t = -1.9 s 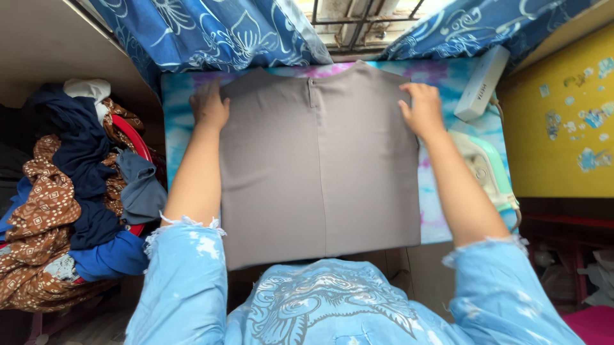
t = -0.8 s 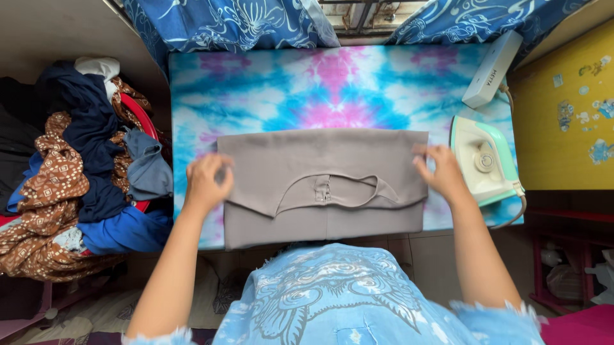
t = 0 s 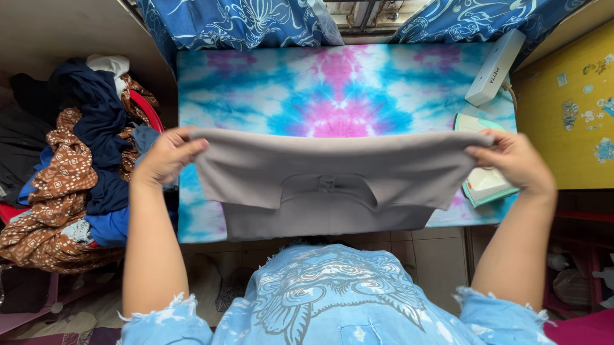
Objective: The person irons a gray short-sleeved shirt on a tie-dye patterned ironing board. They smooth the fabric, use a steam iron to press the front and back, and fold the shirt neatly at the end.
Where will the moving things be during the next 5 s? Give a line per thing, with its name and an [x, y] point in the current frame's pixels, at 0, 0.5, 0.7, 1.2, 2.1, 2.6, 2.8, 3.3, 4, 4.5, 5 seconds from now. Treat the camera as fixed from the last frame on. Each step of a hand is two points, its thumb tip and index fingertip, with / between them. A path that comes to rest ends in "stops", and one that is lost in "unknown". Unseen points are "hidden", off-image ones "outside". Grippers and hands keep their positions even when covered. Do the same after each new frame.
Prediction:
gray short-sleeved shirt: [328, 182] [330, 147] [329, 138] stops
mint and white iron: [485, 165] [485, 165] [485, 165] [485, 165] [357, 185] [358, 185] [358, 156] [378, 149] [402, 163] [405, 183] [387, 181]
left hand: [204, 142]/[210, 134] [219, 56]/[216, 58] [219, 43]/[217, 46] [258, 76]/[253, 66] [318, 194]/[314, 171] [326, 198]/[315, 169] [328, 199]/[316, 169] [326, 199]/[314, 169] [325, 199]/[312, 168] [333, 209]/[314, 169] [324, 214]/[294, 176]
right hand: [470, 148]/[469, 143] [433, 65]/[440, 62] [427, 52]/[432, 53] [457, 86]/[474, 67] [363, 173]/[371, 145] [363, 169]/[372, 143] [363, 143]/[373, 117] [385, 131]/[399, 108] [412, 143]/[431, 122] [415, 169]/[435, 147] [392, 163]/[400, 137]

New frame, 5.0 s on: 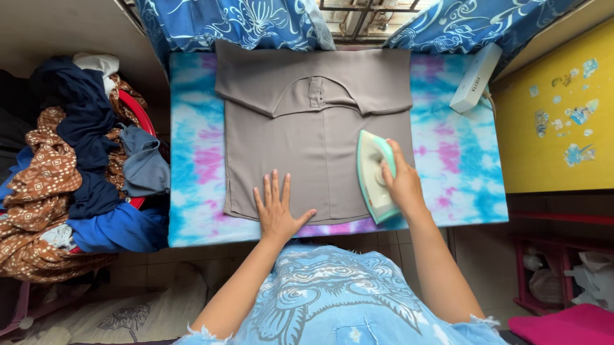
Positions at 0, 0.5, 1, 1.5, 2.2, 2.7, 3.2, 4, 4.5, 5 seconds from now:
mint and white iron: [378, 177] [358, 172] [315, 142] [300, 140] [283, 182] [266, 179] [263, 188] [255, 211] [275, 170] [307, 175]
left hand: [315, 212]/[286, 174] [279, 180]/[262, 155] [263, 182]/[237, 155] [258, 183]/[231, 157] [246, 183]/[226, 161] [235, 191]/[222, 190] [225, 201]/[222, 210] [173, 204]/[172, 196] [229, 184]/[225, 166] [244, 183]/[234, 161]
right hand: [383, 160]/[390, 135] [357, 155]/[357, 129] [316, 130]/[319, 100] [298, 127]/[297, 97] [278, 161]/[271, 135] [261, 165]/[251, 138] [259, 179]/[245, 153] [250, 217]/[228, 197] [273, 161]/[263, 134] [312, 167]/[313, 137]

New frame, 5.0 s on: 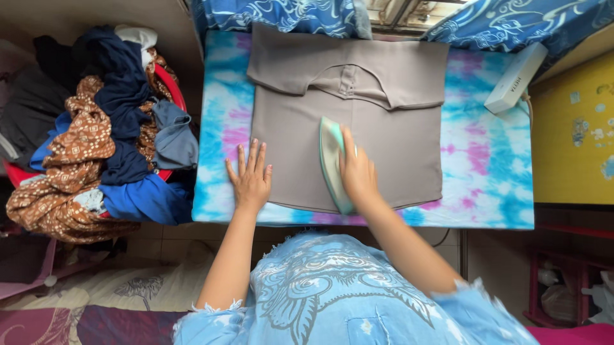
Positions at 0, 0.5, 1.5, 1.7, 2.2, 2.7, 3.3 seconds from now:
gray short-sleeved shirt: [347, 120] [347, 120] [347, 120] [347, 120] [347, 120] [356, 122] [382, 120]
mint and white iron: [337, 165] [377, 192] [415, 162] [425, 167] [466, 174] [502, 155] [513, 154]
left hand: [270, 167]/[262, 144] [269, 171]/[265, 146] [306, 162]/[292, 133] [307, 163]/[293, 134] [303, 155]/[291, 133] [285, 89]/[285, 82] [374, 145]/[368, 142]
right hand: [340, 158]/[345, 127] [379, 184]/[392, 157] [424, 150]/[441, 129] [433, 156]/[452, 135] [477, 165]/[497, 146] [493, 143]/[531, 124] [363, 142]/[353, 139]

